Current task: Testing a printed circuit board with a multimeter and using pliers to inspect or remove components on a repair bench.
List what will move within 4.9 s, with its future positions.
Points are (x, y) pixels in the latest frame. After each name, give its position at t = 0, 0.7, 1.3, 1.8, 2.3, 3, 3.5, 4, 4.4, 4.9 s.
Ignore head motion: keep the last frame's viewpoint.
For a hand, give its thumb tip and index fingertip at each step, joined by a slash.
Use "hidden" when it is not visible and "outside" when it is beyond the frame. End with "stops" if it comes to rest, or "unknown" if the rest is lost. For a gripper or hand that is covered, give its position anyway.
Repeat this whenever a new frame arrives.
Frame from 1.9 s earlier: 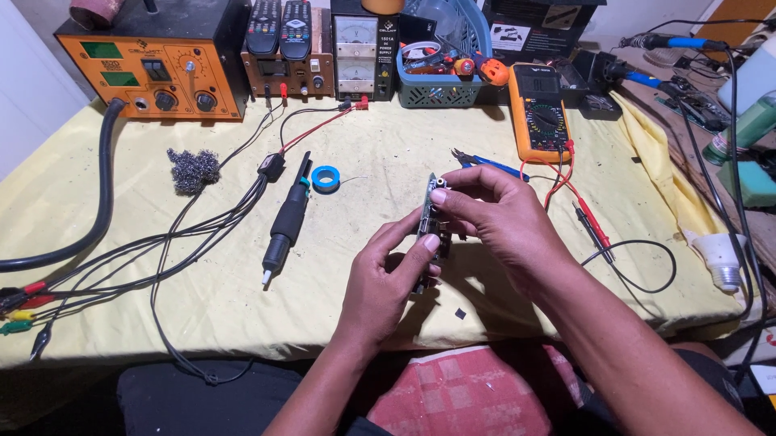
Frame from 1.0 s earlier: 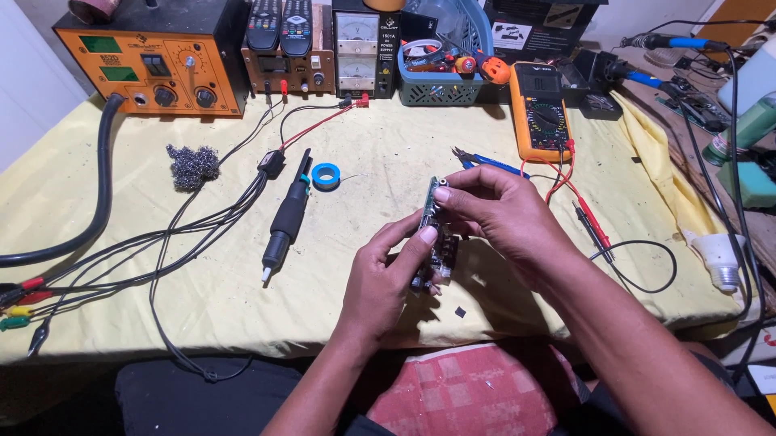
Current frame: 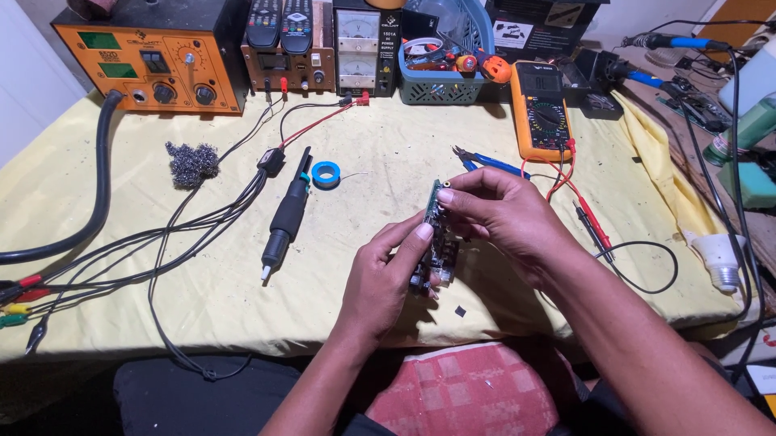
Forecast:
green printed circuit board: (435, 235) (438, 235) (438, 230) (441, 228) (442, 228) (445, 230) (444, 226) (442, 221) (436, 212) (428, 203)
black RCA jack block: (446, 195) (449, 196) (450, 196) (453, 195) (454, 195) (455, 193) (456, 193) (462, 192) (473, 198) (477, 202)
left hand: (433, 227)/(434, 209) (438, 233)/(432, 211) (444, 235)/(432, 211) (447, 238)/(433, 208) (451, 241)/(436, 208) (447, 234)/(438, 206) (451, 240)/(438, 207) (464, 240)/(443, 206) (470, 247)/(449, 201) (463, 252)/(449, 202)
right hand: (438, 195)/(444, 190) (440, 196)/(447, 190) (447, 197)/(449, 188) (451, 197)/(452, 187) (454, 196)/(455, 185) (452, 193)/(453, 182) (458, 194)/(457, 180) (465, 194)/(462, 181) (478, 202)/(470, 179) (474, 212)/(472, 189)

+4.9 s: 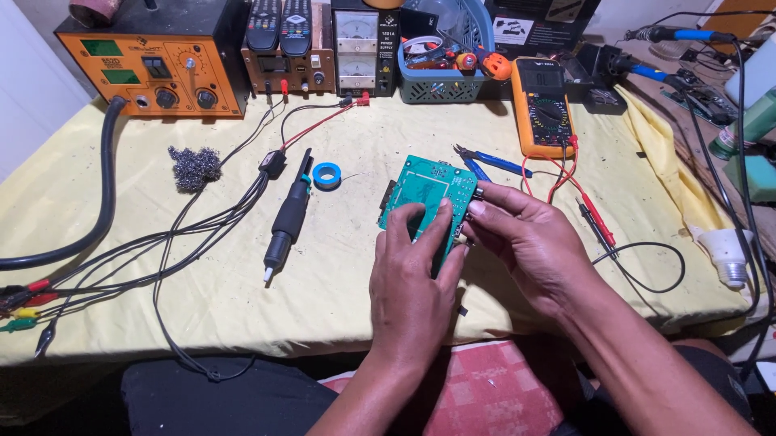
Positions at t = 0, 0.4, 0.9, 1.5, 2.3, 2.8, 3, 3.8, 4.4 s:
green printed circuit board: (427, 203) (428, 203) (428, 202) (441, 213) (448, 223) (431, 207) (407, 204) (401, 211) (394, 207)
black RCA jack block: (477, 202) (476, 204) (478, 204) (466, 189) (460, 190) (465, 194) (469, 192) (480, 192) (461, 199)
left hand: (462, 253)/(447, 203) (462, 252)/(450, 205) (461, 254)/(452, 206) (464, 236)/(443, 193) (449, 224)/(440, 197) (439, 220)/(424, 194) (424, 224)/(408, 198) (411, 247)/(402, 216) (442, 198)/(430, 185)
right hand: (473, 212)/(471, 189) (467, 213)/(467, 188) (471, 214)/(472, 190) (469, 201)/(465, 172) (455, 191)/(459, 177) (468, 202)/(468, 179) (476, 204)/(471, 176) (478, 201)/(487, 178) (458, 211)/(467, 194)

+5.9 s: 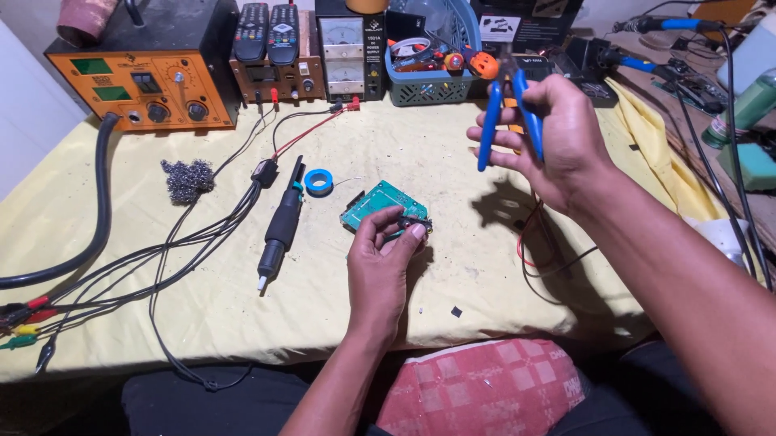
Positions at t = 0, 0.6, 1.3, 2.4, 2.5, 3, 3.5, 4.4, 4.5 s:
blue-handled cutting pliers: (508, 107) (459, 248) (453, 248) (473, 215) (474, 213) (463, 222) (444, 243) stops
left hand: (419, 228)/(405, 209) (427, 239)/(409, 213) (428, 241)/(411, 216) (413, 229)/(395, 211) (413, 228)/(395, 212) (417, 230)/(396, 211) (420, 236)/(401, 213) stops
right hand: (533, 95)/(501, 95) (453, 260)/(450, 241) (447, 256)/(449, 239) (469, 224)/(470, 212) (469, 222)/(470, 209) (458, 230)/(457, 213) (444, 254)/(435, 229) stops

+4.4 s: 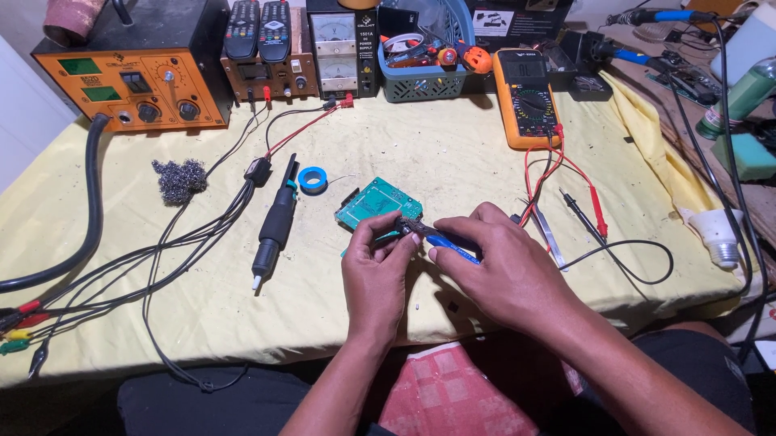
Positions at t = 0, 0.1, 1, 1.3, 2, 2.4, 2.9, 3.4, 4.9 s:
green printed circuit board: (376, 206) (376, 206) (376, 206) (376, 206) (376, 206) (387, 213) (395, 206) (404, 220) (409, 228)
black RCA jack block: (404, 226) (404, 226) (404, 222) (405, 220) (437, 221) (450, 224) (455, 216) (426, 184) (420, 191)
blue-handled cutting pliers: (441, 240) (441, 240) (456, 191) (456, 195) (467, 197) stops
left hand: (418, 237)/(400, 212) (419, 236)/(401, 212) (413, 223)/(392, 205) (416, 225)/(396, 212) (448, 235)/(428, 209) (418, 254)/(370, 195) (413, 190)/(381, 180) (383, 208)/(408, 210) (408, 219)/(412, 191)
right hand: (438, 251)/(435, 226) (439, 249)/(434, 226) (452, 201)/(463, 181) (453, 207)/(464, 185) (445, 219)/(437, 210) (461, 219)/(450, 220) (467, 219)/(455, 209) (426, 183)/(421, 168) (417, 192)/(417, 179)

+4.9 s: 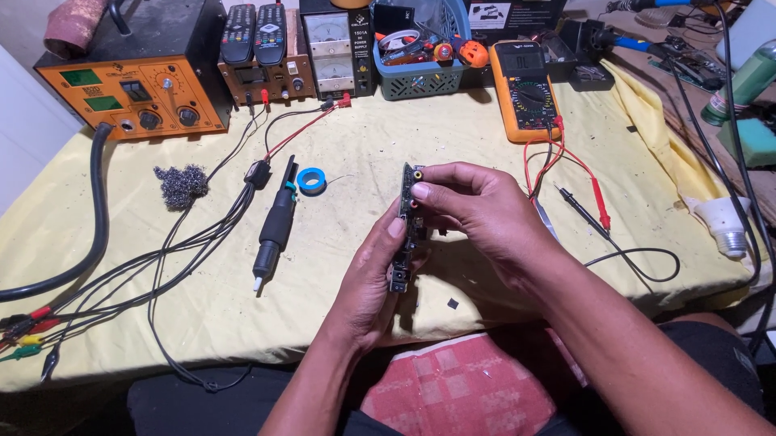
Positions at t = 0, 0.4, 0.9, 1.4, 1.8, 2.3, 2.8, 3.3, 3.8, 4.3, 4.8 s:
green printed circuit board: (406, 226) (410, 228) (409, 230) (408, 232) (409, 231) (411, 230) (415, 233) (412, 234) (401, 238) (402, 230) (384, 220)
black RCA jack block: (416, 189) (420, 191) (420, 194) (418, 195) (420, 194) (422, 193) (426, 196) (421, 196) (407, 195) (424, 192) (440, 186)
left hand: (404, 218)/(409, 189) (411, 222)/(409, 193) (411, 224)/(412, 195) (412, 224)/(415, 197) (410, 223)/(415, 197) (415, 224)/(417, 199) (422, 230)/(419, 200) (417, 230)/(418, 200) (402, 226)/(418, 201) (411, 223)/(410, 193) (408, 251)/(382, 203)
right hand: (413, 190)/(413, 177) (418, 192)/(417, 177) (418, 193)/(417, 182) (414, 196)/(417, 183) (417, 194)/(416, 184) (418, 193)/(418, 184) (420, 194)/(426, 177) (416, 199)/(423, 180) (402, 198)/(416, 178) (418, 196)/(421, 177) (438, 186)/(441, 166)

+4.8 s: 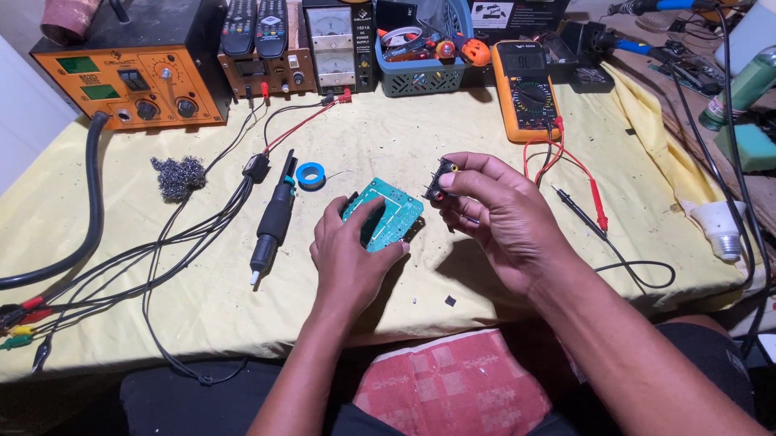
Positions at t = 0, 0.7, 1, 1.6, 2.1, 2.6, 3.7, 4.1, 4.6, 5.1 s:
green printed circuit board: (384, 216) (405, 226) stops
black RCA jack block: (441, 183) (424, 186) (409, 189) (397, 185) (391, 184) (395, 183) (397, 185) (397, 186) (395, 185) (390, 192)
blue-handled cutting pliers: hidden hidden (457, 193) (470, 168) (476, 188) (444, 226) (446, 226) (446, 226) (442, 226) (444, 189)
left hand: (407, 248)/(381, 199) (423, 190)/(413, 180) (410, 196)/(400, 189) (395, 193)/(386, 178) (385, 193)/(379, 178) (391, 196)/(382, 176) (395, 197)/(385, 176) (395, 197)/(385, 175) (393, 197)/(384, 175) (385, 202)/(375, 196)
right hand: (439, 183)/(442, 163) (429, 186)/(434, 174) (443, 220)/(466, 175) (470, 160)/(458, 151) (493, 159)/(437, 176) (460, 207)/(405, 218) (456, 204)/(408, 219) (456, 205)/(409, 220) (456, 206)/(408, 220) (441, 202)/(446, 186)

